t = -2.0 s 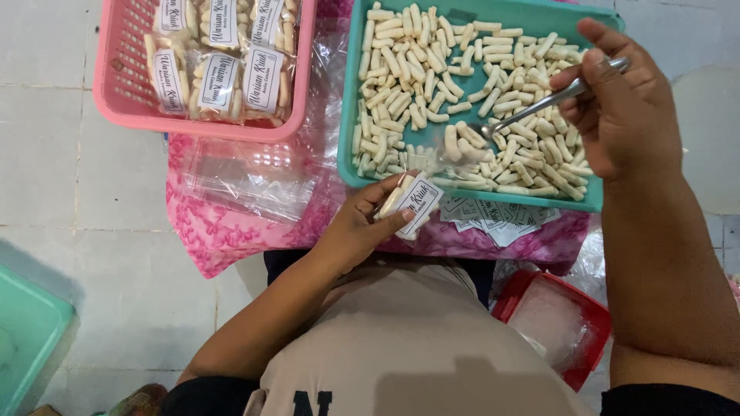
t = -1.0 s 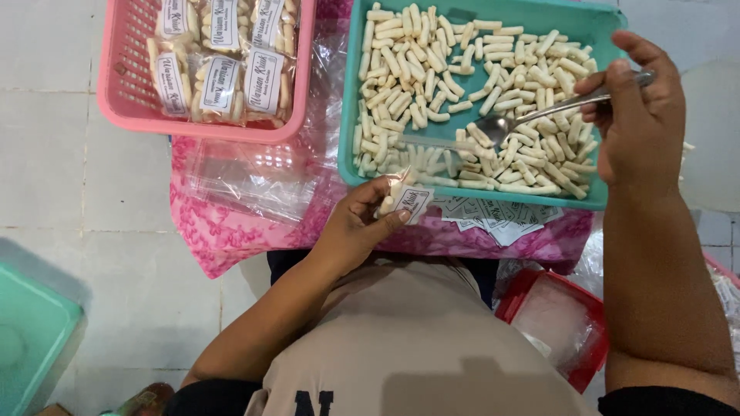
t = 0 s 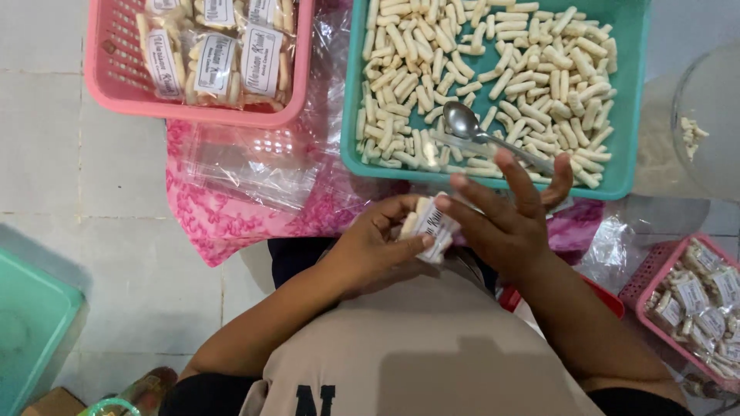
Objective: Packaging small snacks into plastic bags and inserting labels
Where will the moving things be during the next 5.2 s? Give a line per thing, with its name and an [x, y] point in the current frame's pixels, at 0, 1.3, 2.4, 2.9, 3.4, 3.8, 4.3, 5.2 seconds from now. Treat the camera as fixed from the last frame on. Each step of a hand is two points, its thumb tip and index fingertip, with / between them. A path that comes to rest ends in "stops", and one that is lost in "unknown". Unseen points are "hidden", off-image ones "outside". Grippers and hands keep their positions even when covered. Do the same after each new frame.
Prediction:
labeled snack packet: [430, 224] [431, 232] [429, 210] [313, 147] [142, 47] [148, 48] [155, 56] [155, 56]
left hand: [424, 245]/[433, 208] [425, 246]/[412, 181] [427, 236]/[412, 199] [302, 175]/[283, 148] [140, 57]/[87, 21] [144, 55]/[119, 18] [156, 119]/[134, 95] [272, 186]/[266, 186]
right hand: [443, 201]/[435, 192] [456, 222]/[438, 201] [444, 226]/[450, 225] [433, 252]/[419, 246] [429, 253]/[416, 246] [428, 256]/[414, 246] [427, 252]/[412, 243] [414, 257]/[401, 248]

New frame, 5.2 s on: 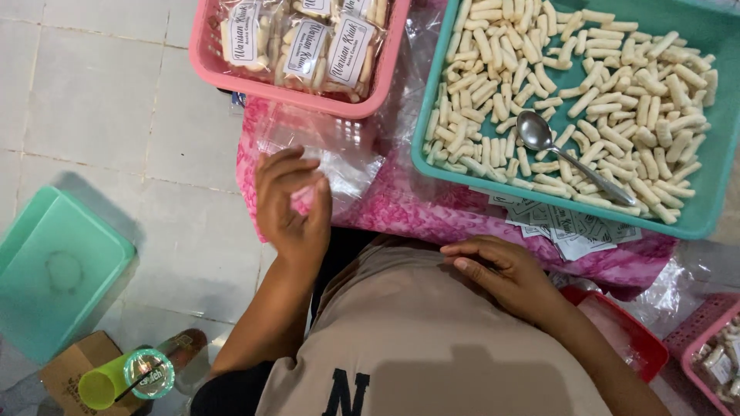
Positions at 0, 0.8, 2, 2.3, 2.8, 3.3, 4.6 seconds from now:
clear plastic snack bag: hidden [432, 212] [433, 223] [410, 214] [424, 213] [419, 211] [419, 219]
left hand: [331, 174]/[325, 174] [404, 222]/[402, 225] [424, 212]/[410, 220] [395, 202]/[380, 217] [432, 231]/[417, 234] [429, 227]/[416, 229] [431, 223]/[427, 218]
right hand: [458, 264]/[445, 253] [443, 259]/[480, 171] [456, 243]/[471, 187] [448, 270]/[451, 250] [446, 244]/[438, 208] [454, 239]/[446, 217] [445, 244]/[444, 229]

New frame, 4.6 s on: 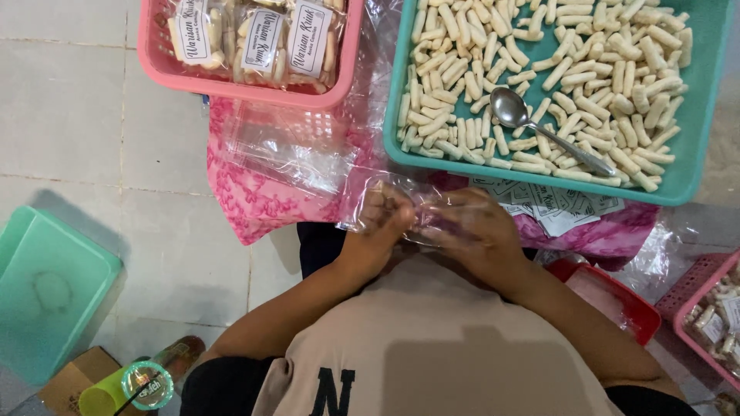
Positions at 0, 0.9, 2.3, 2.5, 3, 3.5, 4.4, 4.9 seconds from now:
metal spoon: [548, 134] [548, 134] [548, 134] [548, 134] [535, 133] [581, 119] [659, 160] [617, 137]
clear plastic snack bag: [402, 208] [391, 204] [388, 207] [392, 209] [346, 176] [359, 176] [433, 130] [425, 123]
left hand: [415, 212]/[412, 207] [388, 187]/[380, 199] [375, 199]/[366, 130] [372, 180]/[362, 140] [278, 145]/[291, 122] [294, 138]/[313, 121] [388, 98]/[384, 76] [397, 93]/[374, 76]
right hand: [431, 232]/[428, 217] [450, 223]/[425, 213] [435, 250]/[413, 223] [430, 248]/[408, 217] [549, 163]/[550, 141] [607, 152]/[624, 118] [687, 150]/[681, 134] [643, 115]/[641, 101]

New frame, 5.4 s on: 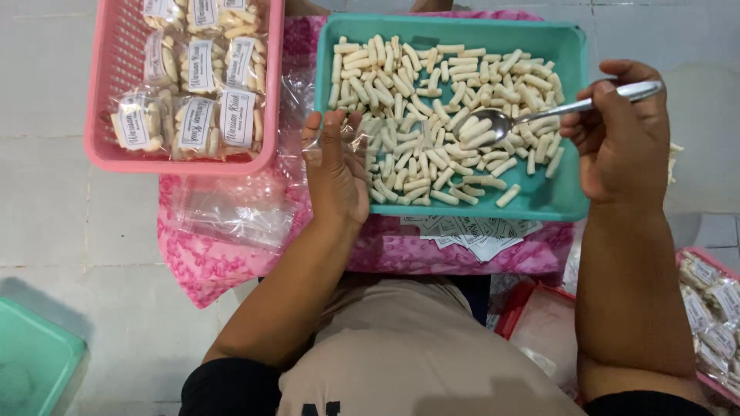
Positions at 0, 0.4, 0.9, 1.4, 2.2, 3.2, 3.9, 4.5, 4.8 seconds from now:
metal spoon: [555, 110] [501, 103] [538, 120] [474, 150] [563, 54] [465, 133] [574, 34] [505, 78] [458, 123]
clear plastic snack bag: [358, 136] [385, 129] [373, 122] [370, 121] [380, 116] [372, 113] [382, 115] stops
left hand: [329, 125]/[317, 115] [346, 121]/[355, 113] [328, 114]/[354, 113] [324, 111]/[334, 110] [337, 109]/[362, 112] [324, 108]/[343, 109] [333, 109]/[362, 109] [328, 110]/[352, 106] [326, 110]/[352, 105]
right hand: [605, 88]/[615, 67] [535, 82]/[549, 57] [565, 108]/[573, 92] [491, 127]/[485, 118] [618, 21]/outside [482, 112]/[476, 107] [637, 0]/outside [533, 56]/[532, 46] [474, 102]/[471, 94]

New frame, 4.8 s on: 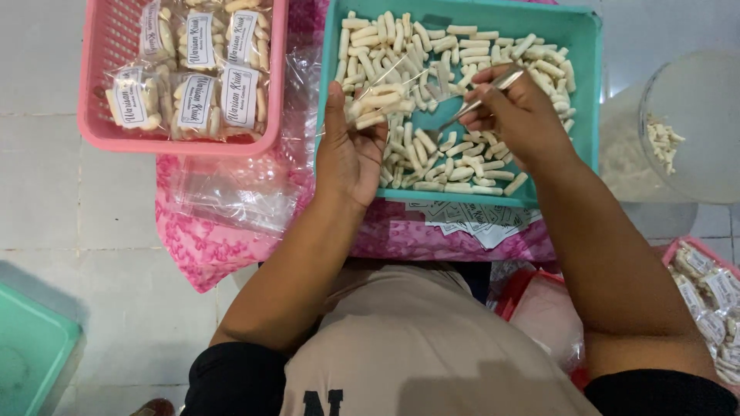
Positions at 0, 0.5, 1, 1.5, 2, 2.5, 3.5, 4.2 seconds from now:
metal spoon: [467, 110] [537, 75] [542, 8] [543, 153] [529, 158] [516, 162] stops
clear plastic snack bag: [385, 97] [388, 101] [397, 99] [406, 110] [440, 157] [471, 153] [497, 172] [500, 192]
left hand: [330, 93]/[357, 88] [333, 93]/[359, 92] [339, 97]/[365, 94] [343, 103]/[369, 105] [377, 129]/[408, 137] [429, 189]/[432, 147] [452, 193]/[454, 157] [465, 208]/[460, 186]
right hand: [485, 88]/[481, 79] [574, 41]/[572, 31] outside [579, 152]/[583, 144] [474, 184]/[496, 162] [536, 105]/[541, 94] [554, 193]/[559, 169] [563, 192]/[569, 169]

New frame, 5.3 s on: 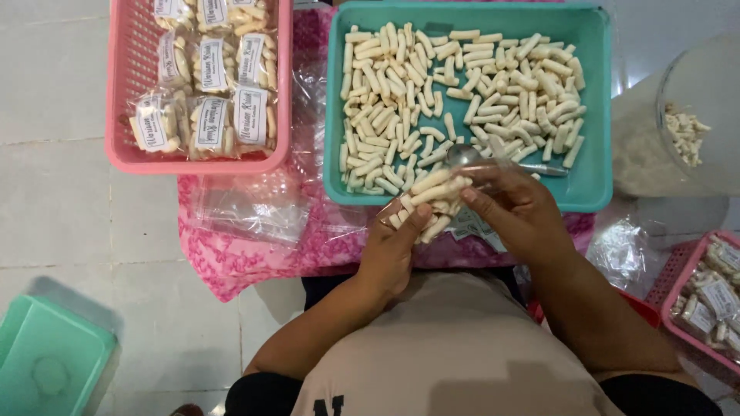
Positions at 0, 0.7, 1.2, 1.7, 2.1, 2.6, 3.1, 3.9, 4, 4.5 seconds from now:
clear plastic snack bag: [439, 198] [456, 206] [462, 216] [464, 215] [461, 219] [466, 216] [460, 216] [461, 215] [461, 212] [458, 201]
left hand: [435, 203]/[435, 179] [458, 219]/[452, 187] [443, 215]/[447, 193] [444, 216]/[440, 198] [448, 225]/[440, 200] [460, 239]/[452, 198] [454, 235]/[442, 182] [443, 227]/[433, 178] [447, 227]/[443, 185] [439, 216]/[435, 182]
right hand: [464, 196]/[457, 182] [480, 192]/[479, 182] [480, 198]/[484, 182] [472, 199]/[474, 183] [470, 203]/[475, 187] [492, 188]/[495, 182] [477, 197]/[481, 183] [476, 201]/[481, 198] [477, 200]/[483, 192] [478, 195]/[490, 174]

